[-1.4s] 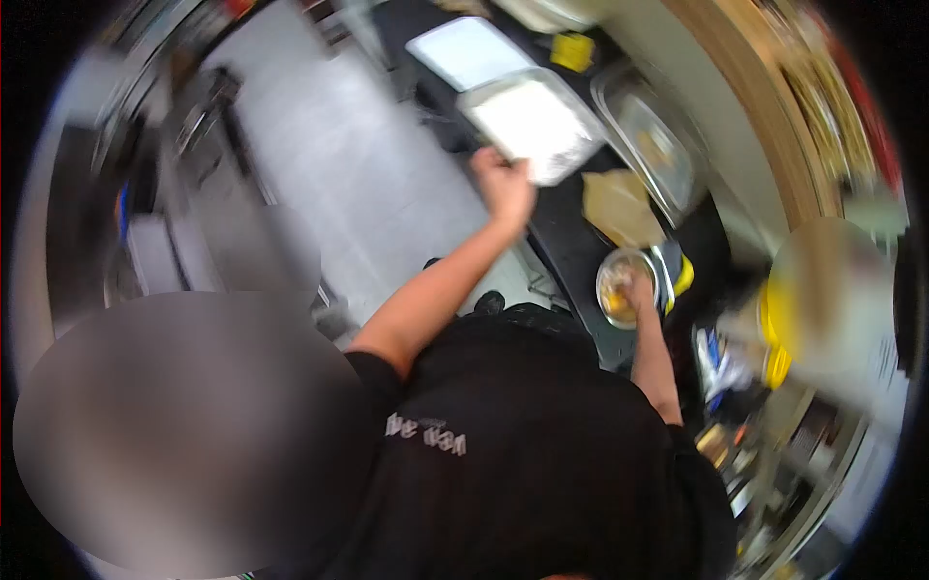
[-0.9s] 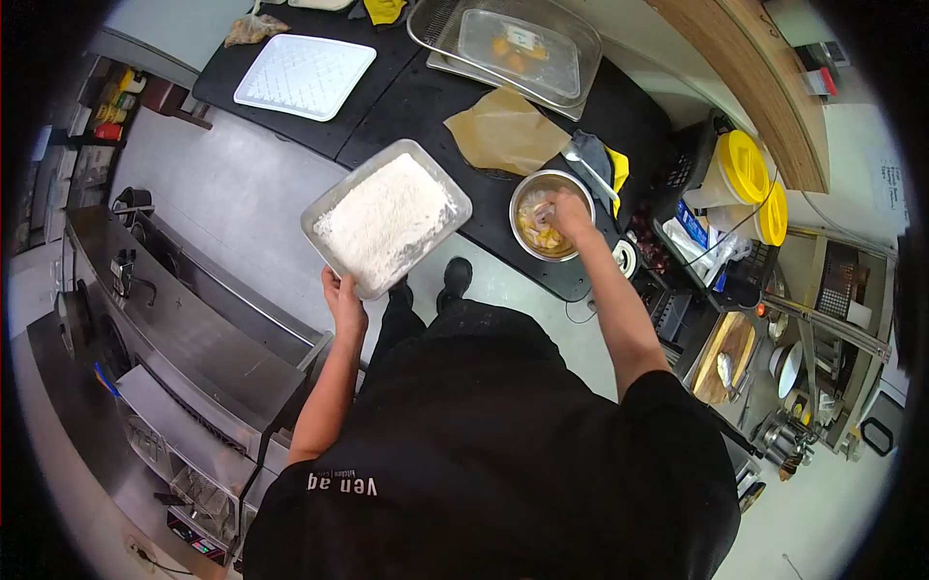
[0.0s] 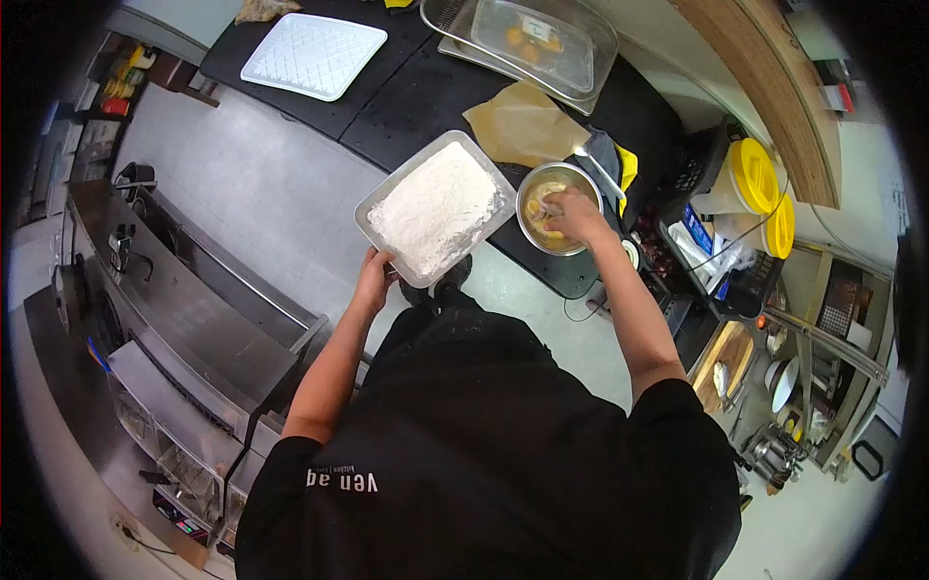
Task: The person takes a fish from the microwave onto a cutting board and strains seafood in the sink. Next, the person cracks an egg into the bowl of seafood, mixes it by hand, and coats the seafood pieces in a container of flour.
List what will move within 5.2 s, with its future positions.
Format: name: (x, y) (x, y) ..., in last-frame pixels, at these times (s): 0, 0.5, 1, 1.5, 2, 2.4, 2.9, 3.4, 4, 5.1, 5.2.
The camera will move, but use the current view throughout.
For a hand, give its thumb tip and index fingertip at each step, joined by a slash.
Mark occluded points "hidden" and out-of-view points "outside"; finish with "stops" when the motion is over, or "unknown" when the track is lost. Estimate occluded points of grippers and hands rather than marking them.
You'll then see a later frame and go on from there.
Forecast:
rectangular container of flour: (436, 207) (434, 206) (436, 207) (436, 208) (436, 208) (437, 209) (437, 212) (442, 218) (446, 232) stops
left hand: (390, 256)/(392, 243) (393, 255)/(392, 241) (396, 258)/(393, 241) (396, 260)/(394, 243) (395, 258)/(393, 243) (397, 260)/(394, 243) (400, 267)/(395, 251) (417, 279)/(408, 263) (436, 293)/(425, 276) (430, 300)/(420, 281) (430, 299)/(420, 281)
right hand: (552, 229)/(548, 202) (542, 225)/(538, 199) (539, 211)/(541, 188) (557, 218)/(564, 196) (553, 222)/(560, 206) (554, 215)/(556, 200) (552, 217)/(551, 195) (541, 224)/(530, 199) (555, 211)/(548, 191) stops

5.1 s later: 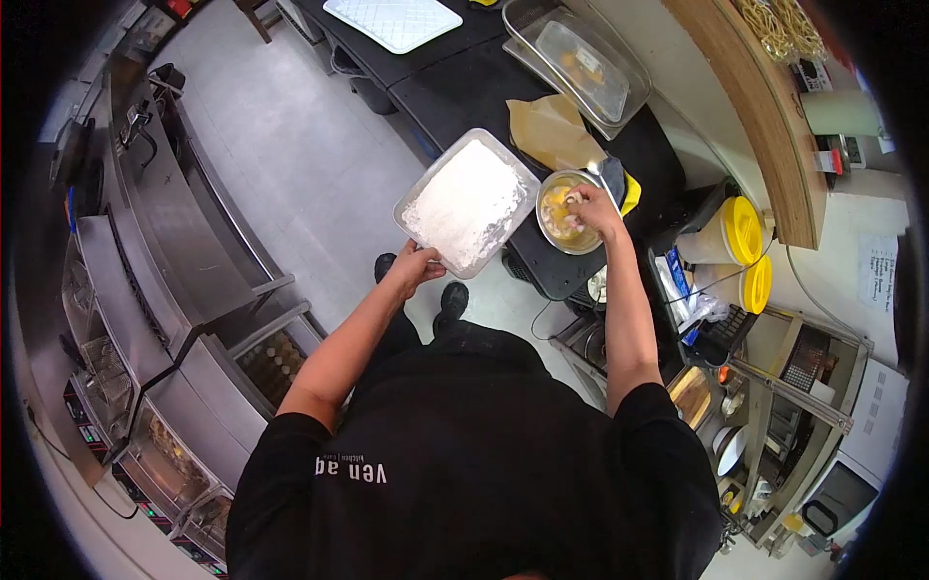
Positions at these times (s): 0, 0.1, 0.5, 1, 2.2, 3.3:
handful of egg-coated seafood pieces: (573, 212) (573, 211) (572, 205) (459, 197) (465, 179) (466, 178)
right hand: (570, 209)/(568, 201) (570, 208)/(569, 200) (565, 201)/(565, 192) (465, 189)/(462, 183) (549, 216)/(547, 194) (560, 213)/(562, 209)

